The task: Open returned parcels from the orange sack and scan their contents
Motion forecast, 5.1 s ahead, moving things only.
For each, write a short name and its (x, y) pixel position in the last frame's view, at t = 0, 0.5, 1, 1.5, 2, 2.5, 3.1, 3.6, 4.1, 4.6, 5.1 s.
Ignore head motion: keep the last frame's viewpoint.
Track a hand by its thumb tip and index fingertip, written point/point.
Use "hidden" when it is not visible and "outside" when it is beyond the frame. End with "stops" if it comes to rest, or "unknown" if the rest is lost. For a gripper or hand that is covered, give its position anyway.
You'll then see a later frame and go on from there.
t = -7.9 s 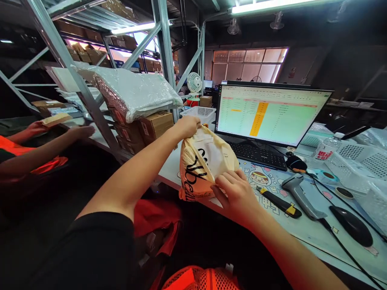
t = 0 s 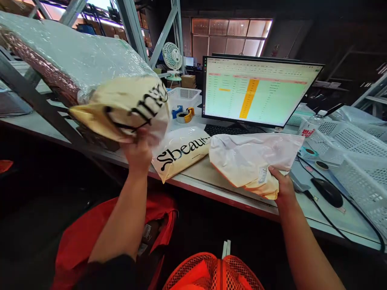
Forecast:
grey barcode scanner: (299, 179) (299, 179) (299, 179) (299, 179) (299, 179) (284, 167) (261, 187) (284, 167) (293, 173) stops
white and yellow Sbeauty pouch: (253, 163) (262, 167) (239, 159) (231, 161) (226, 156) (214, 147) (214, 146) (217, 152) (224, 172) (222, 174) (232, 191)
white and yellow Sbeauty pouch: (124, 109) (181, 133) (173, 134) (173, 134) (173, 134) (173, 134) (173, 134) (173, 134) (173, 134) (181, 126) (234, 177)
left hand: (147, 127)/(136, 116) (180, 138)/(173, 126) (224, 169)/(214, 160) (207, 165)/(205, 162) (226, 174)/(218, 167) (215, 165)/(212, 161) (217, 169)/(216, 162) (224, 172)/(222, 172) (180, 144)/(182, 145) (175, 126)/(175, 125) (214, 184)/(223, 183)
right hand: (268, 166)/(271, 164) (278, 175)/(277, 170) (255, 171)/(249, 168) (247, 175)/(245, 181) (237, 186)/(241, 167) (280, 175)/(287, 172) (264, 199)/(261, 194) (284, 173)/(289, 170) (224, 195)/(223, 176) (226, 191)/(224, 176) (271, 157)/(246, 158)

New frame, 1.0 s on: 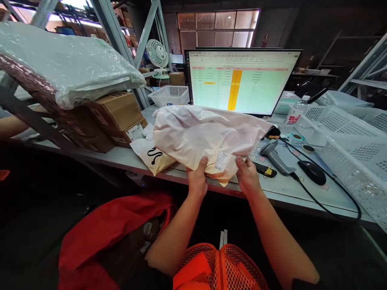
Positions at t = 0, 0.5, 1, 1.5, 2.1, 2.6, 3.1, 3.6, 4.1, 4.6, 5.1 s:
grey barcode scanner: (275, 157) (275, 157) (275, 157) (270, 152) (242, 170) (270, 152) (276, 157) stops
white and yellow Sbeauty pouch: (209, 141) (204, 144) (204, 143) (196, 139) (197, 139) (201, 143) (209, 162) (210, 163) (225, 176) stops
white and yellow Sbeauty pouch: (149, 131) (149, 131) (149, 131) (149, 131) (149, 131) (149, 131) (149, 131) (165, 121) (213, 163) (200, 151) (202, 153)
left hand: (208, 158)/(200, 151) (191, 155)/(192, 154) (212, 163)/(205, 158) (202, 156)/(201, 153) (206, 160)/(205, 154) (211, 161)/(211, 163) (162, 137)/(166, 139) (161, 122)/(162, 122) (199, 172)/(208, 171) (175, 127)/(179, 122) (215, 172)/(210, 153)
right hand: (236, 156)/(233, 155) (230, 161)/(230, 167) (223, 172)/(227, 155) (268, 161)/(274, 157) (248, 182)/(246, 178) (271, 159)/(276, 155) (213, 183)/(212, 166) (215, 180)/(214, 167) (251, 142)/(231, 147) (228, 153)/(230, 168) (221, 164)/(224, 169)

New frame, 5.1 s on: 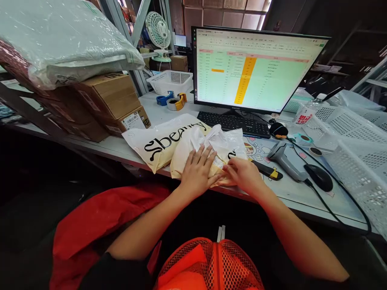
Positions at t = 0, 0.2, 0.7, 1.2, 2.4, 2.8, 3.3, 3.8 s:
grey barcode scanner: (285, 161) (285, 161) (285, 161) (285, 161) (281, 154) (268, 176) (279, 155) (294, 164)
left hand: (220, 172)/(215, 151) (216, 175)/(213, 155) (230, 163)/(225, 152) (226, 177)/(226, 154) (227, 176)/(223, 152) (226, 175)/(223, 153) (216, 166)/(216, 154) (148, 145)/(145, 148)
right hand: (227, 165)/(230, 170) (248, 154)/(249, 161) (237, 147)/(245, 155) (246, 144)/(246, 152) (281, 163)/(288, 159) (274, 190)/(271, 185) (279, 162)/(283, 159) (229, 165)/(227, 152)

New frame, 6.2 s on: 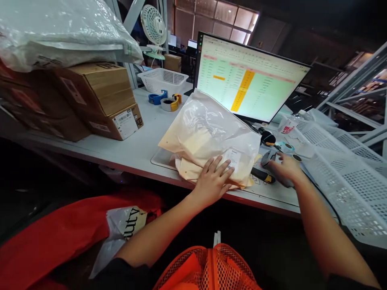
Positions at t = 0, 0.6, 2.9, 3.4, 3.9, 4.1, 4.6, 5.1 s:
grey barcode scanner: (275, 166) (282, 156) (279, 171) (279, 171) (279, 171) (279, 171) (272, 162) (280, 172)
white and yellow Sbeauty pouch: (210, 139) (213, 141) (203, 139) (270, 151) hidden hidden hidden hidden
white and yellow Sbeauty pouch: (121, 230) (121, 230) hidden (202, 130) (230, 150) (218, 148) stops
left hand: (232, 185)/(234, 169) (230, 193)/(239, 177) unknown
right hand: (268, 159)/(276, 153) (275, 165)/(277, 165) (233, 151)/(234, 141) (250, 168)/(238, 155) (241, 150)/(241, 150) (245, 156)/(242, 154) (269, 168)/(274, 165) (283, 184)/(277, 176)

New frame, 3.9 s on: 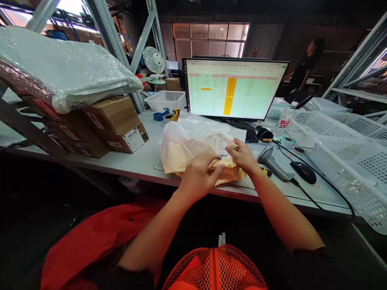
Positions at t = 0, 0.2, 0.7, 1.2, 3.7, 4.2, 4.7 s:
grey barcode scanner: (273, 164) (273, 164) (267, 156) (255, 161) (283, 164) stops
left hand: (221, 165)/(220, 160) (227, 161)/(221, 144) (228, 169)/(221, 147) (227, 170)/(221, 148) unknown
right hand: (223, 147)/(226, 147) (230, 152)/(230, 151) (265, 162)/(271, 159) (259, 171)/(256, 166) (265, 215)/(268, 194) unknown

